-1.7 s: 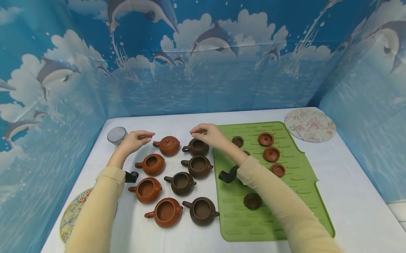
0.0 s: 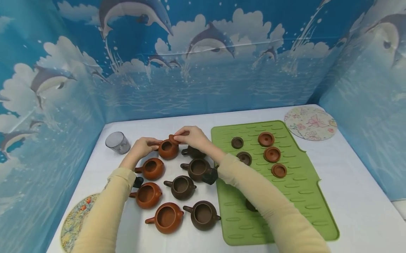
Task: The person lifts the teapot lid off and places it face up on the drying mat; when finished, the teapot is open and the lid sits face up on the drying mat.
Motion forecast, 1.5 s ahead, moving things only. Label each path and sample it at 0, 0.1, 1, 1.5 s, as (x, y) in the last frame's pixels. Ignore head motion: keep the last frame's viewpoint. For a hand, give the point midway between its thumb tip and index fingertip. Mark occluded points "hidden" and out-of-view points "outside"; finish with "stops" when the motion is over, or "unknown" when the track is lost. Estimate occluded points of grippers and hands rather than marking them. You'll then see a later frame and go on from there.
small red-brown clay teapot lid: (173, 139) (182, 141) (282, 180) (290, 200)
right hand: (181, 137) (191, 138) (288, 174) (296, 193)

